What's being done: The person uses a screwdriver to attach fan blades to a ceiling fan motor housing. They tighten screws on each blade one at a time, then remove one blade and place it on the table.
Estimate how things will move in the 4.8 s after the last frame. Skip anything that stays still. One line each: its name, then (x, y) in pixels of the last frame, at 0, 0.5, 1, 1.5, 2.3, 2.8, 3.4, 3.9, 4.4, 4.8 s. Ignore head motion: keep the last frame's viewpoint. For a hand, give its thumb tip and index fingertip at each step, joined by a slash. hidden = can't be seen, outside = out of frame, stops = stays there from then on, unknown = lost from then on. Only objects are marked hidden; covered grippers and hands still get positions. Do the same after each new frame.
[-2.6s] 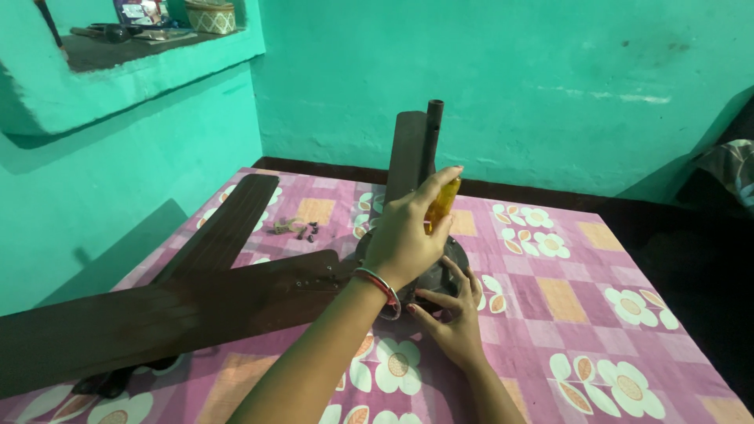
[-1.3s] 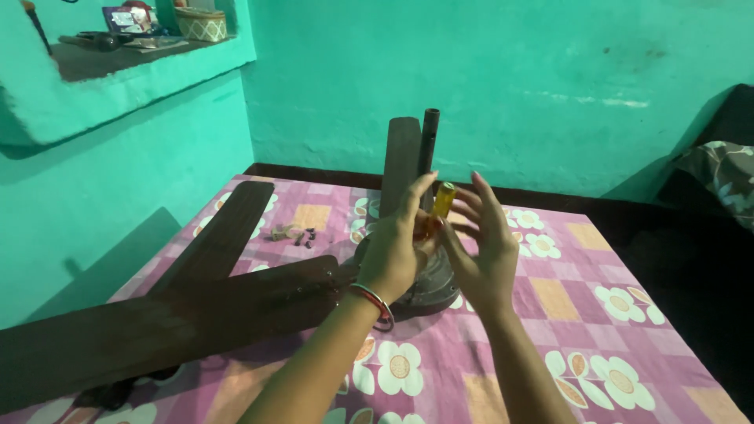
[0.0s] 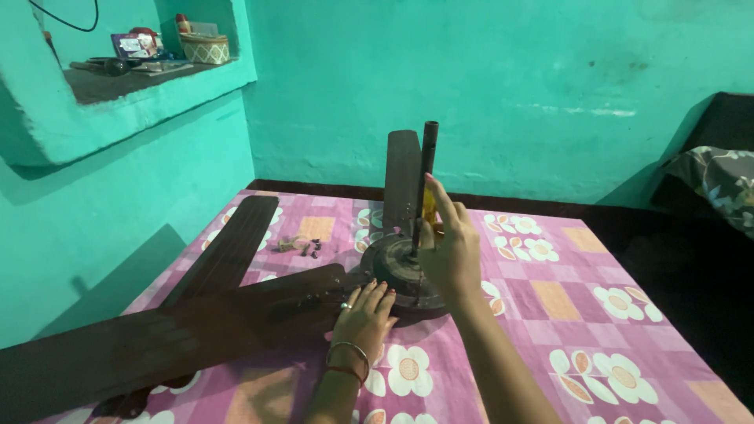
yellow-handled screwdriver: (426, 228) (435, 230) (439, 229) (434, 230) (448, 226) (429, 231) (429, 229) (428, 229) (433, 228) (437, 227)
right hand: (424, 221)/(431, 173) (431, 225)/(445, 180) (432, 226)/(449, 179) (423, 225)/(443, 178) (439, 222)/(468, 174) (418, 231)/(438, 175) (421, 228)/(442, 174) (420, 231)/(439, 175) (428, 229)/(450, 173) (431, 231)/(453, 175)

